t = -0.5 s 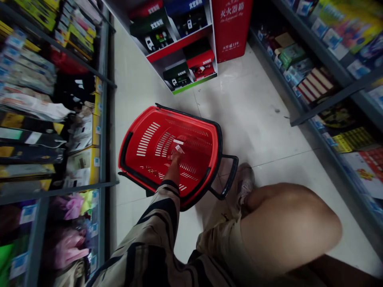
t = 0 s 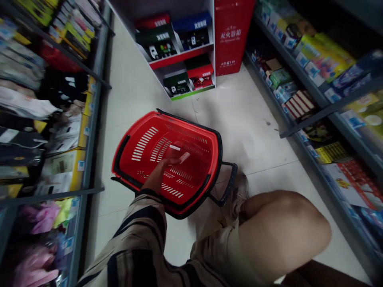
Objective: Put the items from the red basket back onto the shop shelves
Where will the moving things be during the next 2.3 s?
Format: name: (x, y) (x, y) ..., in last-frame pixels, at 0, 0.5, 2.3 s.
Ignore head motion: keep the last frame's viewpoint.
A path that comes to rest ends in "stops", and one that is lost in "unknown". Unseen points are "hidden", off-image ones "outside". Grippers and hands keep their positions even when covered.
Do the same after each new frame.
small orange and white price tag: hidden (246, 182) (374, 195)

